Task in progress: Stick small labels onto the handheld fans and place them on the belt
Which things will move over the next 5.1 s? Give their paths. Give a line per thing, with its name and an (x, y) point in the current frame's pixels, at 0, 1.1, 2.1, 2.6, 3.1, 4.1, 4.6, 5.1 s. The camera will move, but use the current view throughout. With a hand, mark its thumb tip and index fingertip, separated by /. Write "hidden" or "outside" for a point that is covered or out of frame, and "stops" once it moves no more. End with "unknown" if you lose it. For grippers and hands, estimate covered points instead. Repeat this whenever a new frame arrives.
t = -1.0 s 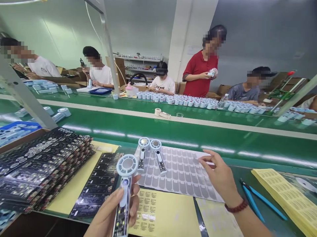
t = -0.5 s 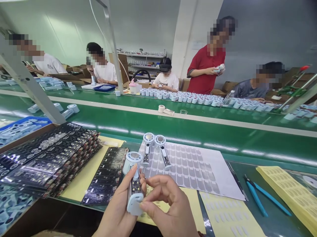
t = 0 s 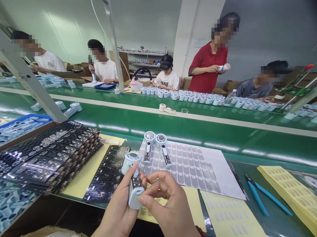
light blue handheld fan: (134, 179) (140, 190) (148, 178) (157, 169) (166, 162) (165, 122) stops
light blue handheld fan: (148, 146) (148, 146) (148, 146) (148, 146) (148, 146) (148, 146) (147, 143) (141, 173)
left hand: (139, 166)/(139, 167) (148, 191)/(145, 180) (152, 173)/(150, 169) (152, 158)/(156, 158) (166, 175)/(163, 158) (150, 137)/(144, 135) (149, 150)/(145, 147) (141, 173)/(142, 167)
right hand: (141, 200)/(147, 182) (180, 197)/(178, 203) (161, 189)/(163, 192) (157, 188)/(161, 192) (178, 167)/(177, 173) (214, 169)/(209, 154) (212, 166)/(209, 154) (211, 165)/(210, 156)

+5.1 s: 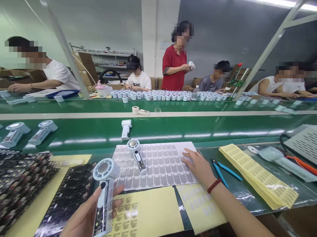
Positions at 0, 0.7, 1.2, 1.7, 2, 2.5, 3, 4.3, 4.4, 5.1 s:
light blue handheld fan: (104, 196) (102, 201) (96, 206) (97, 207) (96, 210) (103, 214) (118, 189) (130, 133) (131, 131) (131, 131)
light blue handheld fan: (137, 155) (137, 155) (137, 155) (137, 155) (137, 155) (137, 155) (137, 155) (137, 155) (137, 155) (111, 169)
small gray label: hidden (118, 231) (105, 226) (108, 224) hidden hidden hidden hidden hidden hidden
left hand: (109, 194)/(113, 185) (116, 186)/(117, 184) (116, 185)/(115, 187) (115, 190)/(114, 191) (115, 199)/(116, 194) (125, 206)/(124, 197) (119, 179)/(124, 174) unknown
right hand: (185, 159)/(183, 150) (126, 219)/(135, 188) (111, 225)/(119, 194) (109, 229)/(119, 188) (137, 194)/(138, 194) (139, 202)/(140, 209) (127, 207)/(128, 211) (189, 167)/(184, 158) (188, 166)/(184, 158) (188, 164)/(186, 157)

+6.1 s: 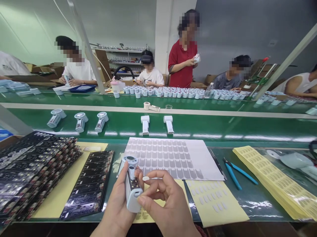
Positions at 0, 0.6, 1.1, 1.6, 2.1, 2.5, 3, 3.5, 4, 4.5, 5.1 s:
light blue handheld fan: (132, 183) (132, 183) (127, 192) (143, 178) (150, 167) (146, 132) (145, 121) stops
light blue handheld fan: (101, 122) (101, 122) (101, 122) (101, 122) (101, 122) (101, 122) (101, 122) (122, 141) (148, 164) (136, 175) (137, 176)
small gray label: hidden hidden hidden hidden hidden hidden hidden hidden (156, 196) (137, 194) (137, 194)
left hand: (131, 165)/(137, 168) (134, 171)/(136, 170) (139, 189)/(138, 180) (144, 166)/(147, 169) (148, 159)/(152, 158) (145, 137)/(146, 132) (132, 118)/(127, 115) unknown
right hand: (140, 201)/(145, 180) (139, 195)/(149, 172) (150, 195)/(147, 201) (147, 195)/(148, 197) (152, 183)/(151, 187) (192, 162)/(189, 153) (200, 172)/(196, 166) (203, 172)/(200, 164) (160, 190)/(165, 173) (140, 193)/(145, 174) (136, 195)/(150, 162)

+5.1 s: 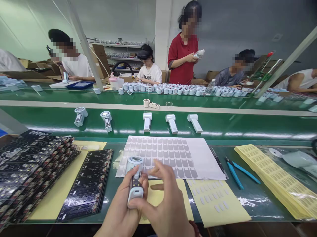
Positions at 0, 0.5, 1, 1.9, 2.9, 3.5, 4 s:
light blue handheld fan: (135, 181) (127, 186) (132, 183) (151, 148) (148, 119) stops
light blue handheld fan: (107, 120) (107, 120) (107, 120) (107, 120) (121, 120) (136, 163) (132, 179)
small gray label: hidden hidden hidden hidden hidden (165, 161) (134, 199)
left hand: (139, 170)/(138, 171) (137, 183)/(136, 180) (141, 178)/(141, 176) (155, 154)/(153, 146) (125, 118)/(122, 118) (136, 160)/(140, 158) (137, 165)/(136, 167)
right hand: (136, 197)/(150, 163) (150, 201)/(149, 206) (150, 200)/(151, 204) (175, 154)/(171, 150) (185, 140)/(182, 135) (168, 155)/(172, 143) (138, 198)/(143, 171)

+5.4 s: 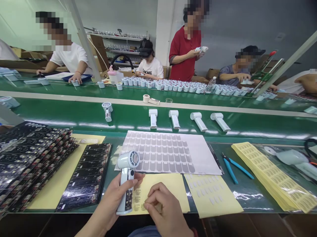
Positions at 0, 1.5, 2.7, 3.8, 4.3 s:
light blue handheld fan: (127, 182) (144, 118) (149, 115) stops
light blue handheld fan: (107, 111) (107, 111) (141, 154) (129, 176) (117, 190)
small gray label: hidden hidden (157, 176) (129, 191) hidden
left hand: (138, 178)/(139, 174) (143, 122)/(144, 120) (142, 152)/(144, 150) (135, 165)/(134, 165) (130, 185)/(129, 175)
right hand: (148, 204)/(145, 211) (189, 147)/(186, 136) (162, 171)/(164, 153) (127, 192)/(146, 155) (143, 174)/(141, 180)

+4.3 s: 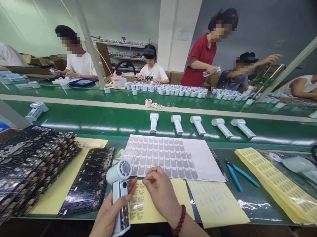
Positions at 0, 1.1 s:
light blue handheld fan: (120, 196) (142, 162)
left hand: (132, 191)/(132, 181) (139, 153)/(144, 151)
right hand: (145, 180)/(144, 186) (145, 177)/(145, 180)

